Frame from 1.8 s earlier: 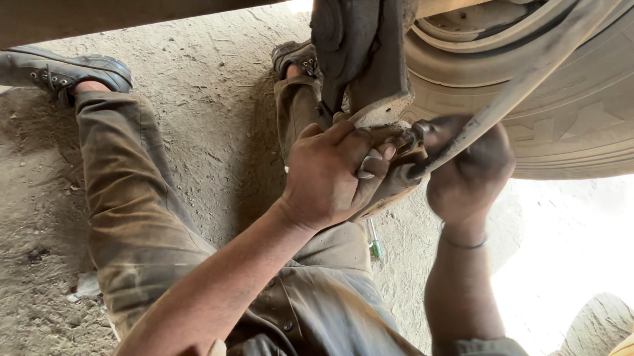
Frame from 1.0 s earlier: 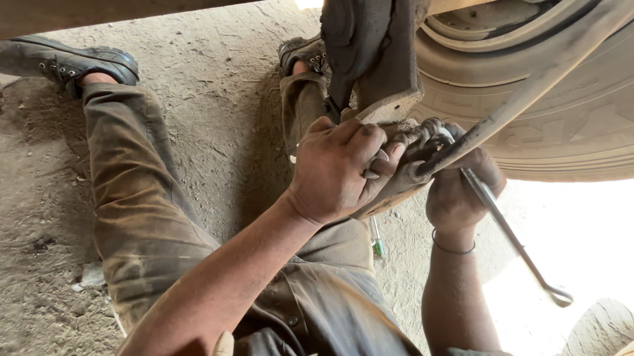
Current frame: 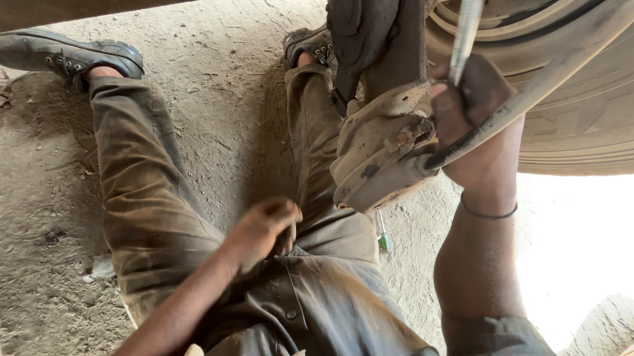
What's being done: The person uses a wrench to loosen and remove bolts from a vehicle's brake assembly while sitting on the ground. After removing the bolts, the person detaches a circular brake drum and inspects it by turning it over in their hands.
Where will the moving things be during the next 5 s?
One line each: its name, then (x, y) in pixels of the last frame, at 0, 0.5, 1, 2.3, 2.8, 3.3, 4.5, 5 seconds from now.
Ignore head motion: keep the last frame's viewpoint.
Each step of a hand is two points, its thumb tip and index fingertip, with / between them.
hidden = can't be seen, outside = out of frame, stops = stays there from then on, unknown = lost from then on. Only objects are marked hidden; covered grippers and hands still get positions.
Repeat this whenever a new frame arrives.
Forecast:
long ring wrench: (468, 28) (479, 26) (466, 27) hidden (501, 179) (513, 212) (531, 50) (514, 214)
small open-end wrench: (275, 222) (301, 128) (338, 47) (484, 58) (356, 123) (337, 111) (379, 129) (374, 132)
left hand: (293, 212)/(300, 224) (353, 158)/(346, 148) (371, 121)/(340, 122) (385, 115)/(385, 103) (393, 144)/(403, 129) (353, 132)/(366, 137) (386, 140)/(382, 137) (382, 144)/(394, 139)
right hand: (438, 79)/(437, 81) (440, 79)/(443, 86) (442, 83)/(442, 79) (433, 99)/(449, 80) (471, 124)/(472, 136) (461, 136)/(467, 129) (465, 90)/(470, 95) (460, 136)/(474, 137)

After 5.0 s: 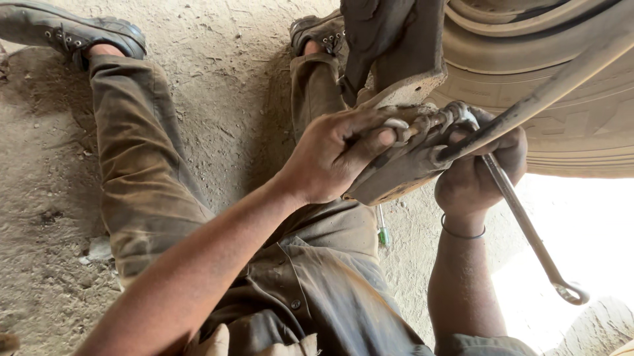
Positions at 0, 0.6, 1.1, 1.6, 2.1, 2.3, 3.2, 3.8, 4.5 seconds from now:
long ring wrench: (517, 210) (495, 25) (520, 122) (542, 208) (513, 209) (537, 207) (543, 214) (544, 84) (489, 39)
small open-end wrench: (381, 124) (346, 96) (395, 123) (382, 124) (326, 125) (324, 122) (384, 126) (330, 103) (333, 24)
left hand: (390, 135)/(400, 132) (384, 140)/(395, 123) (392, 135)/(390, 131) (389, 133)/(406, 122) (370, 132)/(373, 133) (373, 137)/(371, 128) (391, 142)/(407, 127) (379, 141)/(384, 122) (390, 100)/(348, 114)
right hand: (466, 131)/(479, 132) (471, 86)/(481, 73) (472, 94)/(490, 102) (467, 123)/(481, 123) (460, 126)/(477, 121) (468, 117)/(481, 116) (468, 124)/(481, 127) (482, 103)/(497, 108) (465, 93)/(461, 69)

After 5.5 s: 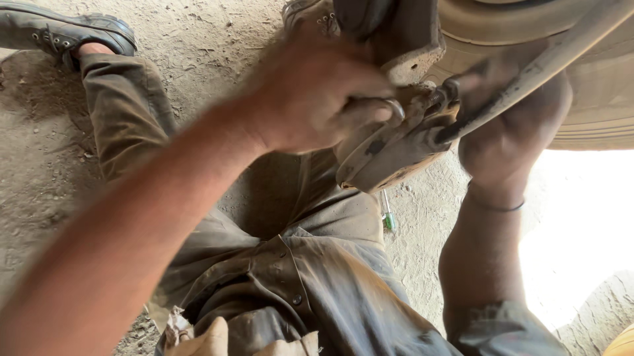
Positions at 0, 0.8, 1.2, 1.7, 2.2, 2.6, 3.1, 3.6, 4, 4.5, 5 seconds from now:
long ring wrench: hidden (578, 159) (544, 190) (542, 192) (561, 195) (576, 203) (411, 192) (420, 226) stops
small open-end wrench: (386, 105) (332, 128) (370, 121) (367, 123) (373, 130) (368, 129) (347, 135) (238, 142) hidden hidden hidden
rusty clamp bolt: (423, 105) (423, 105) (419, 103) (417, 106) (419, 108) (401, 111) (384, 119) (260, 141) (292, 79) (265, 104) (325, 99)
left hand: (397, 117)/(394, 108) (415, 130)/(390, 109) (417, 127)/(381, 106) (412, 124)/(382, 112) (418, 120)/(391, 114) (410, 120)/(391, 113) (385, 121)/(374, 130) (251, 113)/(259, 127) (276, 118)/(281, 125) (260, 117)/(264, 127) (320, 109)/(305, 107)
right hand: (475, 72)/(489, 85) (467, 97)/(482, 98) (459, 102)/(468, 97) (458, 102)/(466, 107) (467, 99)/(470, 107) (492, 126)/(477, 131) (377, 218)/(377, 233) (388, 142)/(394, 141) (350, 84)/(351, 78) (347, 86)/(349, 72) (349, 118)/(352, 92)

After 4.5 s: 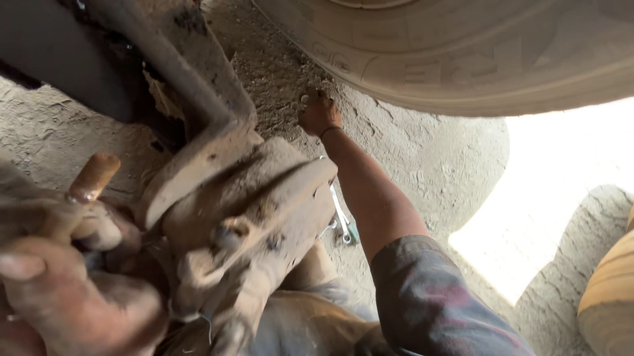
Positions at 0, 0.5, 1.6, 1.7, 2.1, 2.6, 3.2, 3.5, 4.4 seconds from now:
small open-end wrench: hidden hidden outside outside (61, 354) outside outside outside outside
rusty clamp bolt: (79, 196) (130, 227) hidden hidden outside outside outside outside hidden
small metal nut: hidden hidden hidden hidden (149, 340) (179, 337) (195, 344) hidden hidden
left hand: (66, 219)/(94, 220) (105, 254)/(107, 230) outside outside (77, 351)/(103, 344) outside outside outside outside
right hand: (300, 110)/(305, 90) (309, 142)/(316, 110) (203, 285)/(199, 274) (183, 326)/(181, 319) outside/(158, 339) (177, 349)/(182, 331) (194, 337)/(197, 350) (228, 307)/(224, 328) (342, 282)/(350, 276)

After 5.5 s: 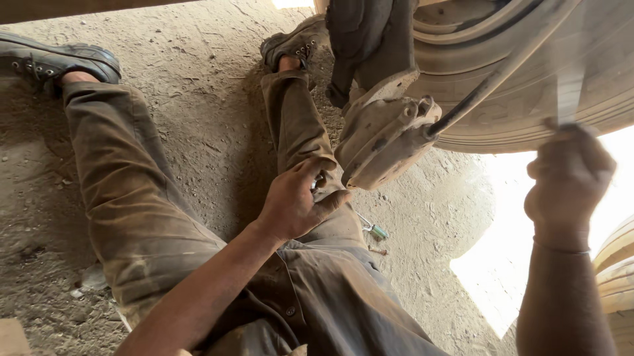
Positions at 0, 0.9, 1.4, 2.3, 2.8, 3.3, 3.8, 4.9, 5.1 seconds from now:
long ring wrench: (569, 89) (443, 110) (423, 110) (421, 116) (451, 91) (394, 200) (371, 216) stops
small open-end wrench: (316, 183) (322, 184) (321, 186) (325, 179) (310, 193) (310, 191) (288, 150) (348, 148) (314, 159)
brake chamber cover with hose: (401, 156) (401, 156) (401, 156) (401, 156) (401, 156) (401, 156) (387, 160) (387, 184) (401, 224)
left hand: (349, 196)/(334, 166) (353, 195)/(336, 166) (351, 195)/(336, 168) (358, 191)/(338, 167) (359, 187)/(336, 170) (361, 187)/(343, 165) (399, 123)/(380, 92) (379, 146)/(374, 140) (379, 145)/(374, 139)
right hand: (509, 146)/(500, 140) (497, 137)/(492, 138) (484, 134)/(474, 134) (483, 140)/(475, 132) (484, 139)/(482, 165) (409, 224)/(405, 221) (510, 80)/(451, 109) (497, 148)/(461, 161) (523, 172)/(486, 171)

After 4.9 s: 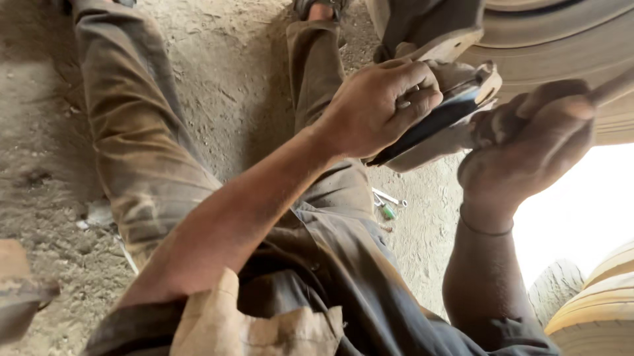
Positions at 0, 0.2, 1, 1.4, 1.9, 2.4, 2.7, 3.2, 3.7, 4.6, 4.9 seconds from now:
small open-end wrench: (396, 102) (354, 112) (373, 108) (399, 111) (357, 133) (364, 115) (354, 98) (339, 110) (260, 160) (196, 217) (204, 185)
brake chamber cover with hose: (436, 146) (443, 191) (386, 197) (394, 194) (405, 194) (380, 176) (366, 172) (371, 171) hidden hidden hidden
round black cup-shaped brake diaphragm: (431, 124) (431, 124) (431, 124) (431, 124) (431, 124) (448, 115) (463, 127) (481, 204) (329, 184) (253, 158) (292, 140)
left hand: (433, 103)/(428, 97) (432, 102)/(426, 96) (420, 110)/(411, 96) (447, 130)/(419, 98) (461, 146)/(438, 112) (389, 116)/(380, 114) (377, 96)/(366, 91) (370, 105)/(362, 93) (296, 159)/(286, 162) (167, 136)/(187, 142) (160, 120)/(193, 147)
right hand: (576, 115)/(524, 129) (602, 145)/(550, 144) (415, 154)/(396, 154) (424, 178)/(415, 150) (416, 146)/(493, 118) (420, 137)/(496, 98) (446, 147)/(497, 92) (434, 180)/(441, 151) (356, 160)/(334, 148) (308, 176)/(310, 131) (340, 134)/(318, 127)

